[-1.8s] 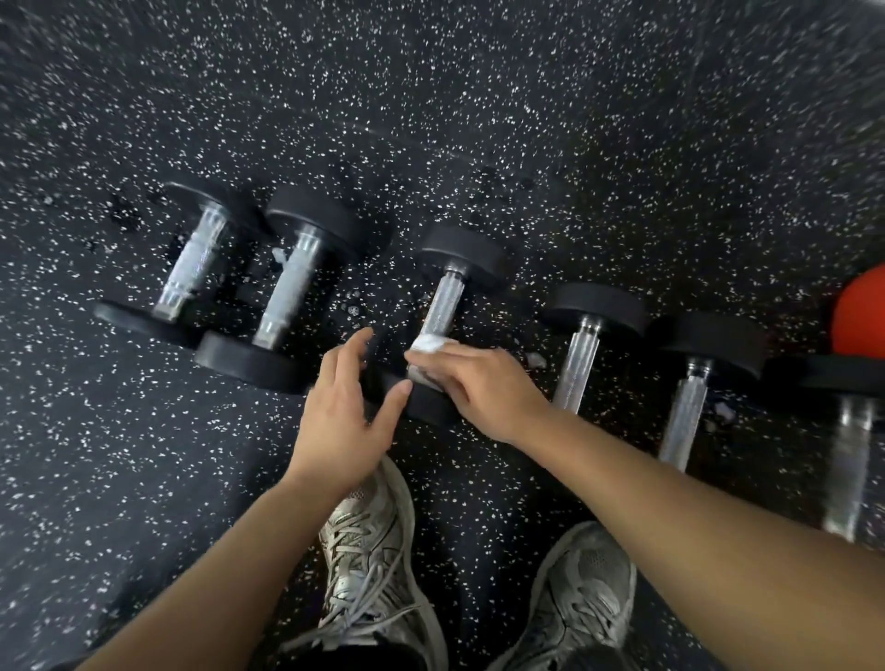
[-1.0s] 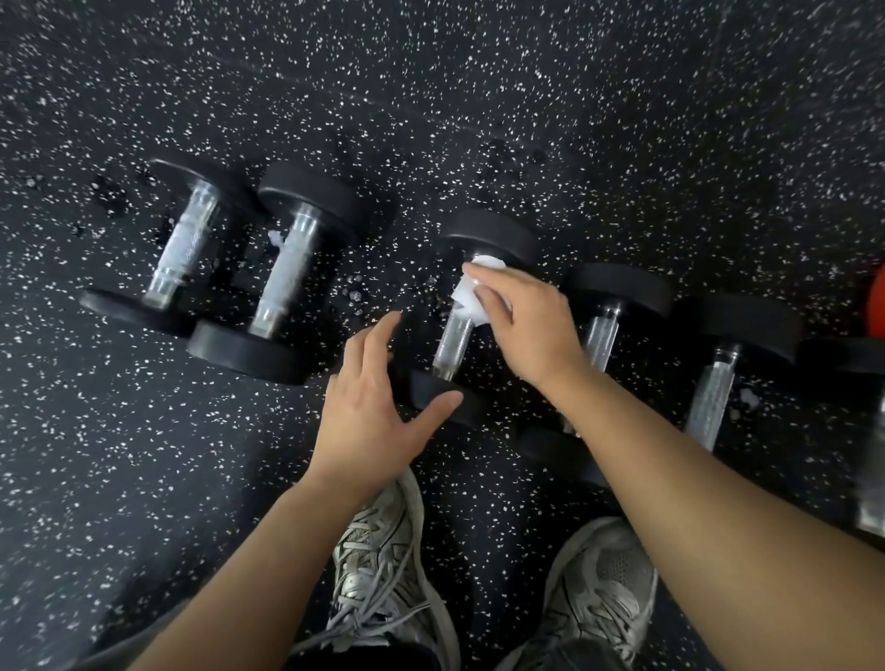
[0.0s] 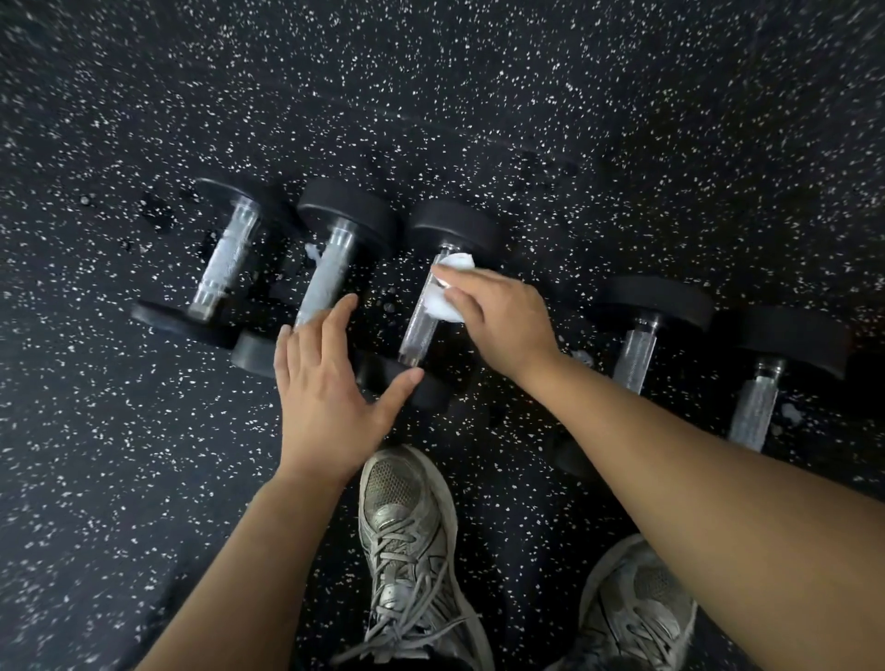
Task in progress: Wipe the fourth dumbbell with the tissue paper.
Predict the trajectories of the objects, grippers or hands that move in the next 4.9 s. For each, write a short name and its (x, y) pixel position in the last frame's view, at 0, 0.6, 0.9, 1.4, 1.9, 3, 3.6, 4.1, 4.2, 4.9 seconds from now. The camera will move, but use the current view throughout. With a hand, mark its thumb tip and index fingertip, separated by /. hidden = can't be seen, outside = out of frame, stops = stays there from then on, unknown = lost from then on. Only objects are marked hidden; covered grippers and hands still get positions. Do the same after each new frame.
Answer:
white tissue paper: (447, 288) (477, 307) (491, 321) (489, 348) (520, 371) (543, 333) (534, 365) (433, 336) (433, 337) (434, 321)
black dumbbell with chrome handle: (427, 307) (460, 319) (481, 327) (493, 328) (526, 338) (536, 343) (535, 341) (522, 330) stops
black dumbbell with chrome handle: (324, 284) (324, 284) (324, 284) (324, 284) (324, 284) (324, 284) (324, 284) (324, 284) (322, 285) (374, 304)
left hand: (417, 366)/(346, 301) (441, 367)/(392, 315) (487, 382)/(421, 308) (489, 387)/(420, 306) (503, 402)/(443, 315) (539, 415)/(469, 321) (537, 417)/(455, 329) (335, 328)/(273, 286) (312, 332)/(247, 295) (318, 347)/(266, 317)
right hand: (451, 284)/(432, 265) (475, 314)/(457, 293) (494, 316)/(475, 280) (494, 343)/(469, 324) (523, 379)/(490, 368) (546, 330)/(523, 313) (540, 373)/(514, 350) (439, 327)/(422, 304) (436, 329)/(419, 306) (435, 314)/(418, 292)

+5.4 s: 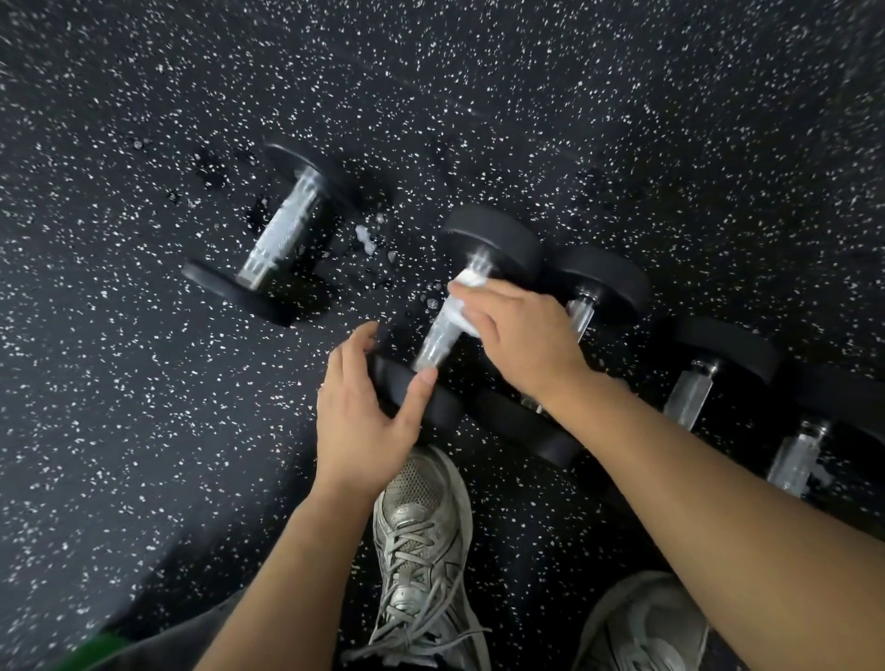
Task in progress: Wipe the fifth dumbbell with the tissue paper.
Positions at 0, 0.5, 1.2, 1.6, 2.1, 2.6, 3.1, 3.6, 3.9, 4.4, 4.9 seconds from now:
white tissue paper: (466, 300) (452, 340) (453, 299) (444, 333) (442, 313) (438, 278) (434, 267) (402, 268) (371, 276) (377, 248) (359, 251)
black dumbbell with chrome handle: (451, 318) (458, 318) (459, 317) (459, 316) (455, 315) (425, 306) (410, 297) (383, 281) (373, 274) (360, 267) (352, 265)
left hand: (427, 368)/(374, 325) (444, 376)/(382, 328) (448, 380)/(381, 324) (448, 378)/(381, 322) (448, 379)/(373, 314) (408, 356)/(339, 307) (401, 357)/(318, 294) (365, 343)/(284, 291) (350, 339)/(270, 290) (322, 314)/(250, 285) (287, 298)/(245, 286)
right hand: (468, 306)/(448, 286) (457, 341)/(426, 324) (454, 294)/(433, 276) (446, 328)/(421, 310) (445, 308)/(425, 287) (438, 279)/(418, 257) (432, 268)/(412, 244) (404, 268)/(384, 235) (375, 281)/(347, 254) (375, 254)/(354, 221) (358, 256)/(335, 227)

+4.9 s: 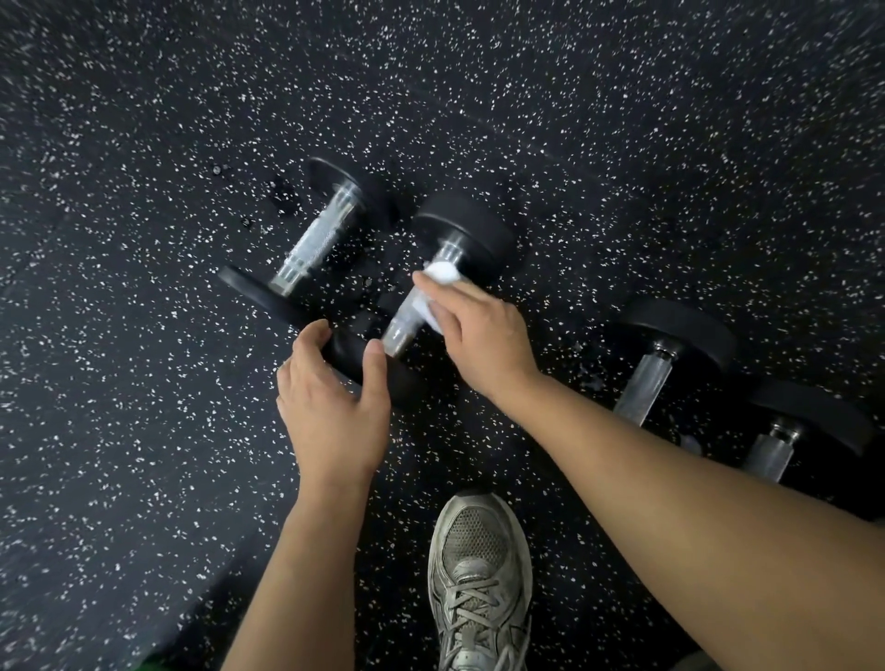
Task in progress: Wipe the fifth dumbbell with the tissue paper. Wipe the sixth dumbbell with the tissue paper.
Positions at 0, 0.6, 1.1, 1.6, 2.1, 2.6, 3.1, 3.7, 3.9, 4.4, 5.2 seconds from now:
white tissue paper: (437, 293) (502, 376) (525, 374) (481, 331) (377, 277) (408, 297) (413, 278) (430, 274) (393, 344) (398, 319) (365, 311)
black dumbbell with chrome handle: (420, 302) (501, 347) (529, 368) (519, 355) stops
small black dumbbell with thin plates: (315, 242) (315, 242) (315, 242) (315, 242) (286, 225) (333, 256) (376, 288) (401, 303) (407, 296) (412, 301) (378, 275)
left hand: (373, 343)/(326, 324) (434, 385)/(393, 347) (511, 428)/(453, 368) (442, 344)/(395, 297) (273, 287)/(207, 240) (291, 300)/(249, 277) (314, 322)/(287, 300) (349, 336)/(318, 309) (341, 319)/(325, 298) (381, 345)/(332, 311) (366, 345)/(302, 309)
right hand: (436, 299)/(415, 268) (501, 374)/(473, 355) (524, 370)/(495, 351) (480, 331)/(459, 308) (378, 273)/(355, 254) (410, 295)/(398, 266) (414, 281)/(401, 251) (430, 271)/(415, 243) (395, 346)/(361, 328) (403, 317)/(376, 294) (380, 333)/(334, 307)

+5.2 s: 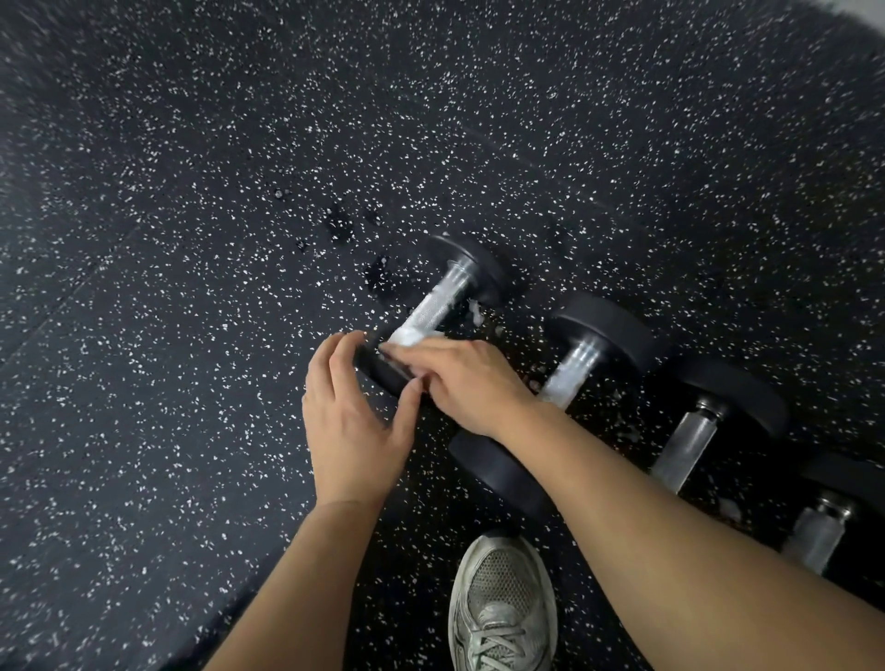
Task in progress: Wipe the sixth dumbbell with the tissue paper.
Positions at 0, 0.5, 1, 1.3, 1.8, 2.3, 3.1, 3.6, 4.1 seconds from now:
white tissue paper: (412, 343) (380, 319) (355, 293) (357, 280) (372, 310) (418, 341) (450, 362) (500, 367) outside
small black dumbbell with thin plates: (430, 311) (395, 289) (360, 269) (350, 260) (377, 279) (425, 310) (462, 341) (473, 356) (642, 569)
left hand: (413, 379)/(355, 338) (354, 342)/(317, 316) (314, 311)/(282, 286) (303, 302)/(278, 282) (312, 314)/(302, 297) (356, 342)/(338, 306) (437, 401)/(384, 338) (456, 430)/(412, 354) outside
right hand: (424, 366)/(383, 337) (385, 337)/(349, 313) (361, 308)/(331, 275) (358, 291)/(333, 260) (379, 332)/(345, 308) (419, 346)/(392, 318) (455, 363)/(429, 334) (509, 371)/(481, 333) outside

